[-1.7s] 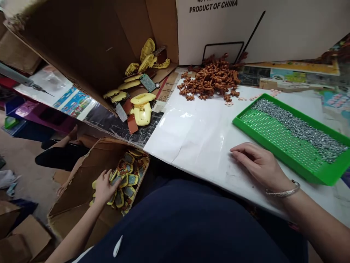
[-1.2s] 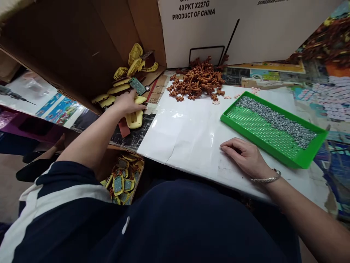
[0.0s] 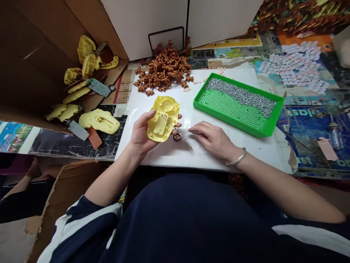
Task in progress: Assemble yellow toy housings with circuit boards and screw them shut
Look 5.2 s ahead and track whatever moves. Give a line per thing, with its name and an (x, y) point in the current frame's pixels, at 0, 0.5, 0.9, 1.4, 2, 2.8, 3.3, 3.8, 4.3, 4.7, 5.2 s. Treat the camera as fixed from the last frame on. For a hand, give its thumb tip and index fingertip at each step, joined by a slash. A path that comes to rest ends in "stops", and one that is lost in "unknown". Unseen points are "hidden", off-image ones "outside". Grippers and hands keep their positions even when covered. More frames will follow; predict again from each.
yellow toy housing: (163, 118) (151, 124) (182, 122) (181, 128) (181, 128) (181, 128) (193, 130) (185, 127) stops
green circuit board with wired speaker: (177, 128) (169, 145) (181, 148) (174, 150) (163, 134) (179, 130) (203, 113) (202, 119) (203, 118) (203, 118) (199, 118)
left hand: (160, 108)/(173, 109) (151, 115)/(159, 117) (181, 121)/(179, 113) (176, 155)/(175, 141) (167, 136)/(162, 126) (183, 134)/(176, 105) (195, 130)/(191, 129) (187, 132)/(186, 136) (188, 130)/(189, 133) stops
right hand: (192, 133)/(186, 133) (184, 131)/(178, 133) (202, 148)/(198, 148) (206, 143)/(202, 142) (193, 126)/(191, 127) (184, 125)/(178, 117) (198, 118)/(205, 120) (201, 124)/(204, 125) (201, 124)/(204, 125) (201, 123)/(205, 124) (196, 120)/(202, 124)

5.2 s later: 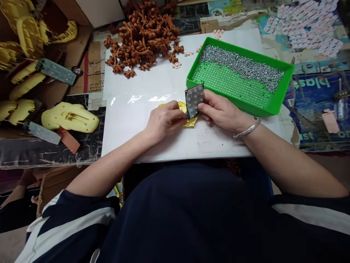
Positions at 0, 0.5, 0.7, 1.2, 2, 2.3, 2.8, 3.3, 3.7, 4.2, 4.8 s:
green circuit board with wired speaker: (195, 101) (195, 102) (188, 103) (194, 100) (190, 101) (189, 101) (186, 101) (188, 102) (183, 101) (181, 105) (179, 118)
left hand: (184, 119)/(185, 120) (185, 118)/(185, 120) (185, 119)/(186, 120) (185, 118)/(185, 119) (186, 117)/(187, 119) (187, 117)/(188, 120) (187, 117)/(187, 119) (185, 117)/(186, 119) (185, 117)/(183, 121) (168, 128)/(166, 104) (174, 133)/(169, 111)
right hand: (192, 104)/(199, 109) (193, 107)/(197, 108) (194, 106)/(198, 108) (193, 107)/(197, 108) (191, 107)/(194, 108) (191, 106)/(194, 108) (191, 104)/(194, 107) (192, 105)/(194, 108) (189, 103)/(191, 105) (185, 105)/(184, 106) (183, 110)/(169, 112)

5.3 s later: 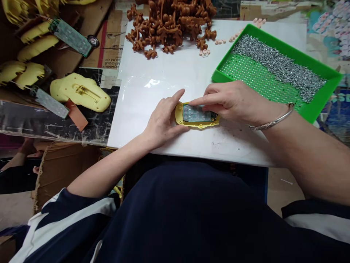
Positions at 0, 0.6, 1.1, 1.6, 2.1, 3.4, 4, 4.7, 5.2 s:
yellow toy housing: (197, 115) (195, 114) (195, 114) (196, 115) (196, 115) (224, 120) (226, 122) (228, 123) (224, 121)
green circuit board with wired speaker: (198, 113) (196, 114) (196, 113) (197, 114) (196, 114) (225, 119) stops
left hand: (191, 128)/(190, 91) (194, 129)/(190, 87) (195, 126)/(188, 89) (196, 128)/(190, 88) (193, 127)/(191, 91) (216, 125)/(210, 131) (217, 127)/(219, 134) (220, 128)/(217, 135) (218, 128)/(215, 134)
right hand: (203, 105)/(188, 106) (198, 122)/(189, 113) (198, 119)/(190, 113) (196, 120)/(190, 114) (195, 121)/(189, 116) unknown

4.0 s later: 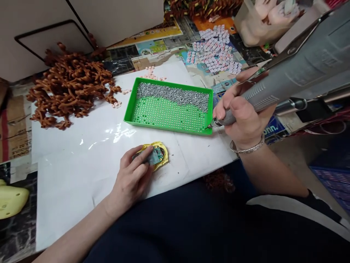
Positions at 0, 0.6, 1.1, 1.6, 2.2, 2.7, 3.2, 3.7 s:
yellow toy housing: (154, 156) (154, 157) (151, 157) (151, 158) (150, 158) (158, 153) (157, 156) (141, 166)
green circuit board with wired speaker: (154, 156) (154, 157) (152, 157) (151, 157) (150, 158) (157, 153) (156, 155) (140, 166)
gray electric screwdriver: (290, 79) (272, 87) (183, 125) (171, 123) (233, 102) (310, 71) (290, 71) (160, 166)
left hand: (149, 164)/(148, 174) (150, 165)/(149, 174) (149, 166)/(151, 171) (149, 165)/(151, 169) (146, 167)/(148, 170) (149, 163)/(157, 159) (149, 163)/(155, 155) (149, 165)/(127, 139)

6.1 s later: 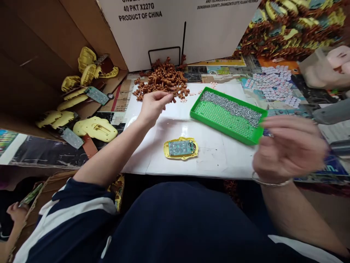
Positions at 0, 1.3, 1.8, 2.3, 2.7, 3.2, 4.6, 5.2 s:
yellow toy housing: (181, 148) (186, 147) (186, 147) (186, 148) (187, 147) (187, 148) (82, 224) hidden
green circuit board with wired speaker: (181, 148) (187, 148) (187, 147) (186, 148) (187, 147) (187, 148) (84, 222) hidden
brown plastic antler piece: (173, 96) (200, 140) (199, 140) (201, 150) (200, 149) (200, 150) hidden hidden
left hand: (173, 95)/(172, 99) (187, 154)/(189, 143) (188, 154)/(189, 143) (187, 154)/(188, 143) (187, 154)/(189, 143) (187, 154)/(189, 143) (91, 217)/(80, 216) (95, 140)/(99, 116)
right hand: (246, 133)/(247, 129) (197, 150)/(199, 153) (196, 150)/(200, 153) (196, 139)/(194, 139) (197, 141)/(194, 140) (194, 139)/(195, 141) (191, 140)/(189, 142) (177, 146)/(177, 150)

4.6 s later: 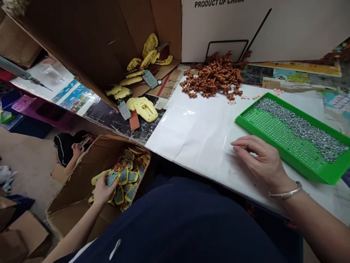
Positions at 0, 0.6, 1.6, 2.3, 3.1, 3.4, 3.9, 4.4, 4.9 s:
yellow toy housing: (145, 109) (146, 110) (216, 117) (215, 146) (213, 150) stops
green circuit board with wired speaker: (134, 121) (135, 125) (230, 136) (240, 164) (244, 146) (221, 128) (204, 139) (199, 135) (201, 137)
left hand: (118, 177)/(111, 172) (140, 118)/(148, 98) (224, 121)/(225, 112) (225, 139)/(228, 132) (255, 150)/(244, 142) (228, 126)/(215, 123) (213, 140)/(202, 137) (209, 134)/(199, 133) (210, 135)/(199, 135)
right hand: (234, 147)/(230, 148) (214, 148)/(212, 151) (233, 145)/(227, 136) (252, 167)/(242, 162) (245, 175)/(240, 174) (237, 159)/(223, 165) (227, 155)/(225, 154) (226, 153)/(223, 157) (227, 153)/(223, 158)

